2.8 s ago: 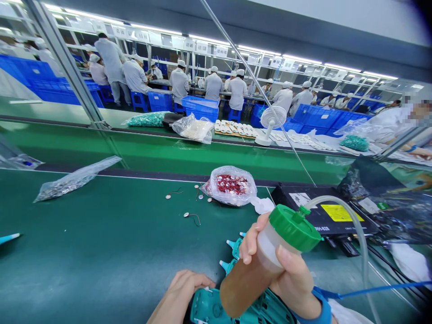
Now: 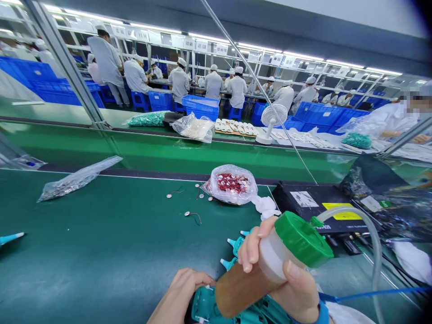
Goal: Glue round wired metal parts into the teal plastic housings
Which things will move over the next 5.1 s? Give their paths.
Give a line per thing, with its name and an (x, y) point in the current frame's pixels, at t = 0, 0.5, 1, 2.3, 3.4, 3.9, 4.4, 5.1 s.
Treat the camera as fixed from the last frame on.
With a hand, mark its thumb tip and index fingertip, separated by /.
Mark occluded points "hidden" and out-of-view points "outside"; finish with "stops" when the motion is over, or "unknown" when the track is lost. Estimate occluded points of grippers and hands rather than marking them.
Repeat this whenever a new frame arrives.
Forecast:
glue syringe with green cap: (269, 265) (269, 265) (270, 261) (271, 262) (336, 196) (319, 184) stops
right hand: (288, 264)/(266, 241) (290, 265)/(265, 241) (287, 258)/(267, 237) (287, 260)/(267, 237) (359, 184)/(344, 183) (330, 178)/(322, 184) (298, 190)/(313, 211) (295, 195)/(295, 211)

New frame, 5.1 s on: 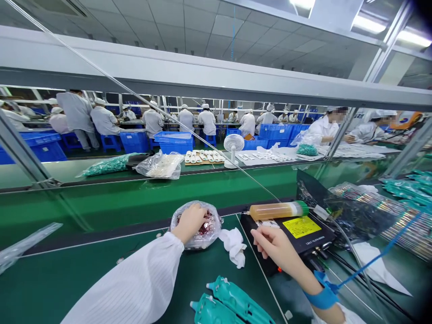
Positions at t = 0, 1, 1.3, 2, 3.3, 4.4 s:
teal plastic housing: (240, 300) (240, 300) (240, 300) (234, 303) (235, 299) (243, 267)
round wired metal disc: hidden hidden (225, 261) (237, 295) (236, 297) (240, 270)
left hand: (209, 219)/(207, 214) (230, 254)/(229, 258) (227, 255)/(225, 265) (224, 302)/(228, 290) (227, 300)/(228, 284) (198, 229)/(202, 232)
right hand: (251, 230)/(258, 247) (223, 261)/(228, 268) (230, 267)/(232, 269) (252, 299)/(247, 302) (256, 301)/(237, 300) (250, 282)/(241, 257)

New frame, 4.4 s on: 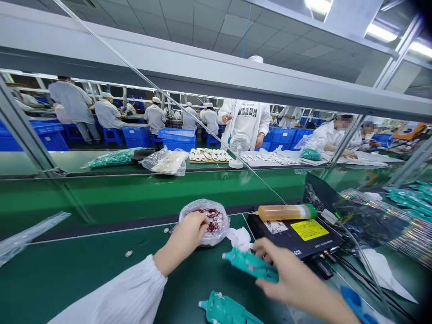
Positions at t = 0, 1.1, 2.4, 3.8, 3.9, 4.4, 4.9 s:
teal plastic housing: (252, 265) (272, 192) stops
teal plastic housing: (229, 312) (229, 312) (231, 322) (229, 319) (229, 319) (232, 322) (243, 220)
left hand: (207, 225)/(210, 228) (214, 215)/(212, 212) (213, 301)/(216, 307) (211, 312)/(217, 307) (211, 313)/(217, 307) (213, 310)/(219, 305) (200, 229)/(204, 234)
right hand: (261, 280)/(251, 254) (232, 238)/(234, 248) (245, 312)/outside (241, 316)/outside (241, 315)/outside outside/(236, 319) (246, 231)/(242, 220)

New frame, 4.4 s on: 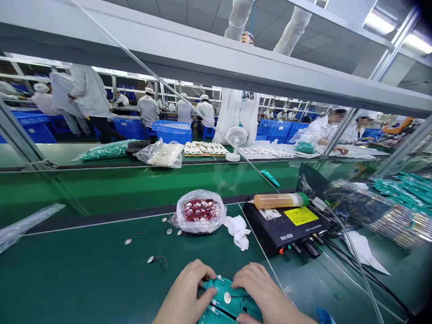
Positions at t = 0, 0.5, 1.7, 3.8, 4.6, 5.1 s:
teal plastic housing: (228, 297) (238, 208) (272, 180) stops
teal plastic housing: (216, 318) (216, 318) (216, 318) outside outside outside
round wired metal disc: hidden hidden (210, 221) outside stops
left hand: (211, 289)/(216, 284) (197, 217)/(201, 222) (207, 224)/(209, 230) outside/(216, 321) outside outside
right hand: (236, 317)/(232, 295) (242, 217)/(238, 207) (216, 220)/(211, 218) (245, 323)/outside unknown

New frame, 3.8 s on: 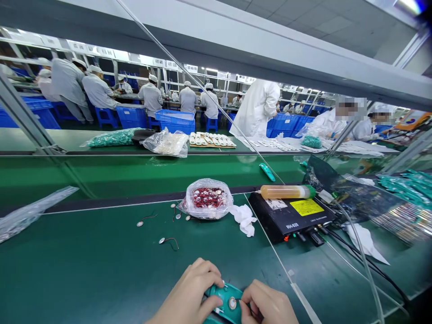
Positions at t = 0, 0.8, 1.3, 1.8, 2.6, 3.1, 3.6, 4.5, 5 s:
teal plastic housing: (228, 303) (227, 302) (230, 303) (230, 306) (226, 168) (249, 172) stops
teal plastic housing: hidden hidden hidden hidden hidden hidden (218, 291) (208, 275) (208, 290)
round wired metal disc: (162, 240) (162, 240) (162, 240) (162, 240) (162, 240) (162, 240) (168, 238) (214, 276) (214, 280)
left hand: (213, 301)/(224, 295) (211, 302)/(223, 298) (213, 306)/(222, 300) (213, 304)/(222, 299) (187, 261)/(192, 261) unknown

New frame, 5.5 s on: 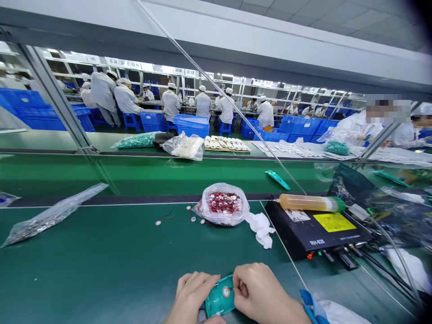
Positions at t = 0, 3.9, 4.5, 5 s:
teal plastic housing: (221, 297) (298, 168) stops

